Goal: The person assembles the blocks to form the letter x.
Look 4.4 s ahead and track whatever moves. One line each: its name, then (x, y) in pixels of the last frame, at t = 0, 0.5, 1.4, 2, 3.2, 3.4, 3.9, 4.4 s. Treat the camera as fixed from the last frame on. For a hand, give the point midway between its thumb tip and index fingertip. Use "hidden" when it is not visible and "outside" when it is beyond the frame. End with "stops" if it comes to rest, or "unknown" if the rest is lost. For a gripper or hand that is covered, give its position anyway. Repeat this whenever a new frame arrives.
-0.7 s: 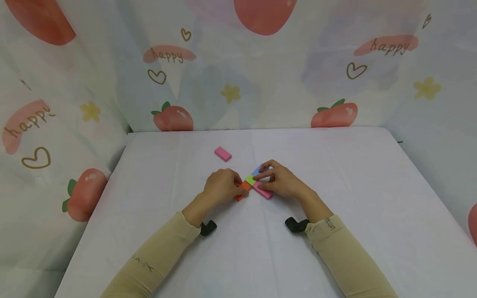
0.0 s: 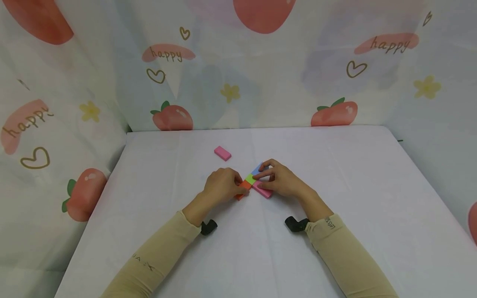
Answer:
left hand: (253, 188) (253, 188) (253, 188) (253, 187) (249, 180) (247, 178) (244, 173) (240, 170)

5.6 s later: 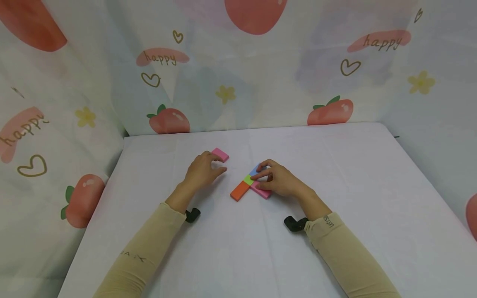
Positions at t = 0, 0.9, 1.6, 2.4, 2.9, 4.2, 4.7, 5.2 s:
left hand: (232, 166) (230, 159) (232, 156) stops

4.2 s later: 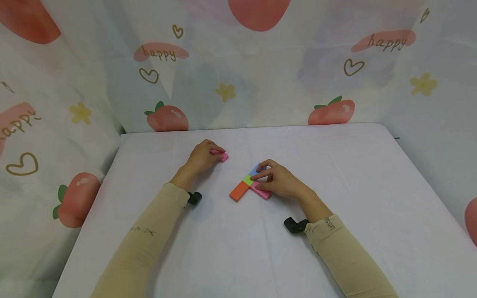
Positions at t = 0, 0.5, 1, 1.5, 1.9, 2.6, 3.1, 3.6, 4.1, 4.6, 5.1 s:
pink rectangular block: (220, 155) (220, 155) (221, 155) (221, 156) (221, 157) (221, 158) (222, 159) (224, 159) (224, 161) stops
left hand: (232, 154) (233, 155) (233, 155) (233, 156) (233, 156) (234, 157) (235, 158) (236, 159) (236, 160) stops

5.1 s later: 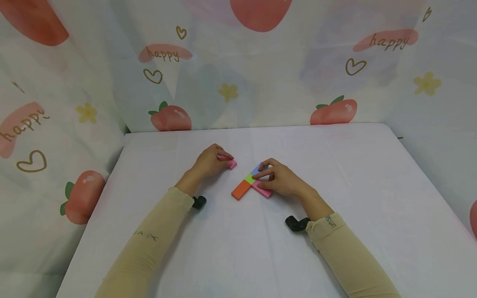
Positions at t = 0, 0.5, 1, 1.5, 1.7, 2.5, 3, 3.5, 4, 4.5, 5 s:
pink rectangular block: (229, 162) (230, 163) (230, 164) (231, 164) (231, 164) (232, 165) (233, 166) (234, 166) (235, 168) stops

